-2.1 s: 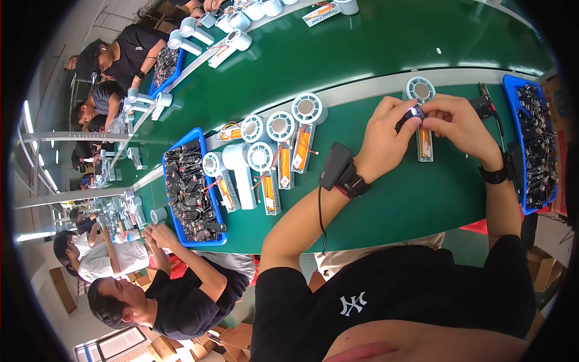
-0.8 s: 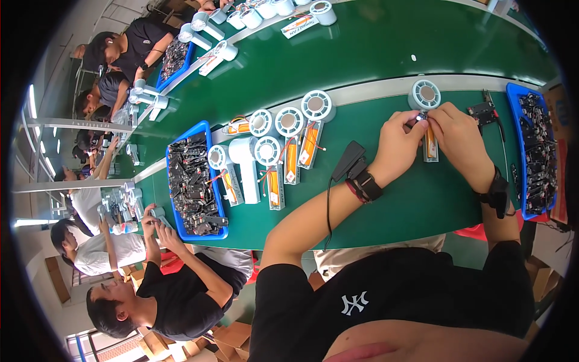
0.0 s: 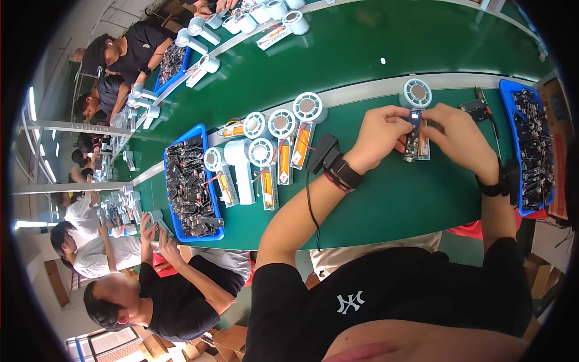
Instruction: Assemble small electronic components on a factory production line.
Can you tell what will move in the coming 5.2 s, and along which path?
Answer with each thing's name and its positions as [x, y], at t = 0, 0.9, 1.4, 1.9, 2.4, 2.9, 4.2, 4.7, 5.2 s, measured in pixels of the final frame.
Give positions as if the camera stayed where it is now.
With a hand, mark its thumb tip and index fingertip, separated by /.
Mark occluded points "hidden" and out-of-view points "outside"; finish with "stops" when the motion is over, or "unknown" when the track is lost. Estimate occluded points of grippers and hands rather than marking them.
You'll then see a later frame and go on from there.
light blue handheld fan with open handle: [418, 113] [422, 114] [389, 74] [277, 63] stops
black circuit board: [413, 136] [426, 139] [390, 88] [281, 74] stops
light blue handheld fan with open handle: [306, 127] [306, 127] [306, 127] [334, 127] [360, 128] [365, 125] [374, 121] stops
left hand: [411, 123]/[411, 116] [423, 125]/[415, 116] [393, 98]/[383, 94] [320, 105]/[323, 92] [361, 104]/[350, 84] [367, 97]/[354, 78] [383, 103]/[368, 80] stops
right hand: [431, 126]/[427, 117] [430, 122]/[434, 116] [412, 78]/[416, 62] [447, 77]/[446, 57] [532, 136]/[525, 109] [528, 152]/[517, 120] [530, 162]/[520, 109] [529, 163]/[521, 116] [534, 142]/[532, 104]

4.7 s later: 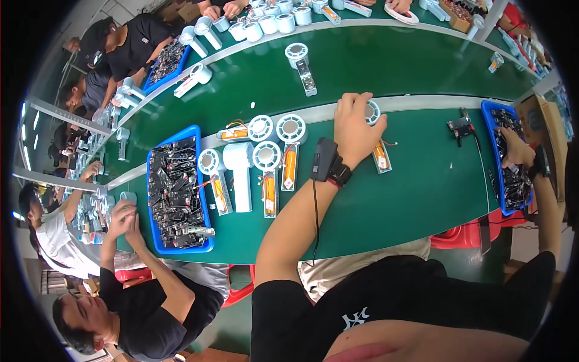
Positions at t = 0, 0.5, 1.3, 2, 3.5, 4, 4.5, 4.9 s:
light blue handheld fan with open handle: [376, 134] [376, 134] [363, 137] [369, 133] [378, 132] stops
handful of black circuit boards: hidden [516, 140] [452, 142] [458, 133] stops
left hand: [382, 119]/[370, 97] [382, 120]/[370, 98] [369, 123]/[354, 99] [363, 155]/[360, 131] [361, 147]/[353, 134] [351, 144]/[354, 136] [355, 143]/[359, 141] [363, 148]/[361, 139]
right hand: [507, 168]/[498, 128] [512, 149]/[509, 116] [446, 129]/[442, 118] [438, 130]/[429, 116] [378, 156]/[379, 151] [369, 139]/[371, 133] [372, 138]/[375, 134] [377, 142]/[375, 135]

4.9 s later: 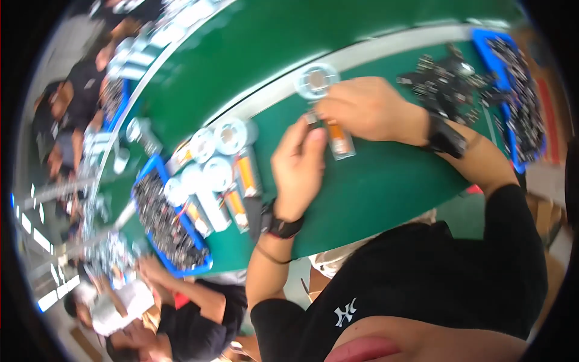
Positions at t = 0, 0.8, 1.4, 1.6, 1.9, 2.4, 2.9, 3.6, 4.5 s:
black circuit board: [312, 125] [320, 125] [324, 132] [326, 133] [308, 121] [316, 129] [302, 133] [317, 136] [331, 125]
left hand: [319, 131]/[318, 115] [324, 132]/[331, 119] [324, 136]/[335, 132] [326, 137]/[335, 130] [317, 130]/[315, 114] [322, 133]/[312, 112] [309, 135]/[302, 114] [317, 139]/[306, 116] [337, 131]/[324, 108]
right hand: [335, 118]/[329, 111] [336, 119]/[332, 107] [339, 133]/[330, 121] [341, 133]/[333, 121] [341, 113]/[337, 105] [336, 105]/[331, 100] [324, 120]/[317, 110] [330, 127]/[306, 115] [342, 110]/[322, 90]

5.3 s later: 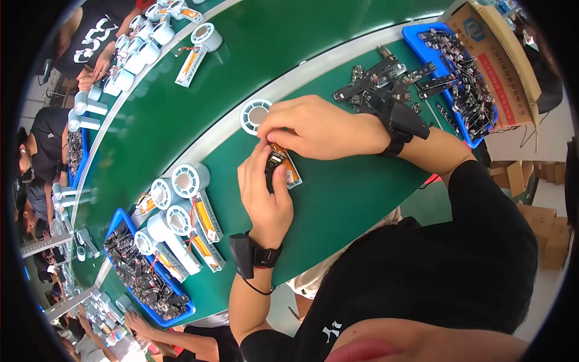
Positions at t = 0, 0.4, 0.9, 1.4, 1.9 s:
black circuit board: [274, 164] [278, 160] [289, 151] [293, 151] [296, 157]
light blue handheld fan with open handle: [199, 52] [199, 52] [182, 68] [215, 153] [209, 168]
left hand: [280, 164]/[266, 145] [284, 167]/[273, 147] [292, 162]/[285, 141] [293, 162]/[290, 141] [296, 160]/[292, 145]
right hand: [272, 136]/[269, 131] [228, 101]/[220, 95] [193, 56]/[184, 43] [217, 129]/[182, 127] [280, 140]/[264, 138]

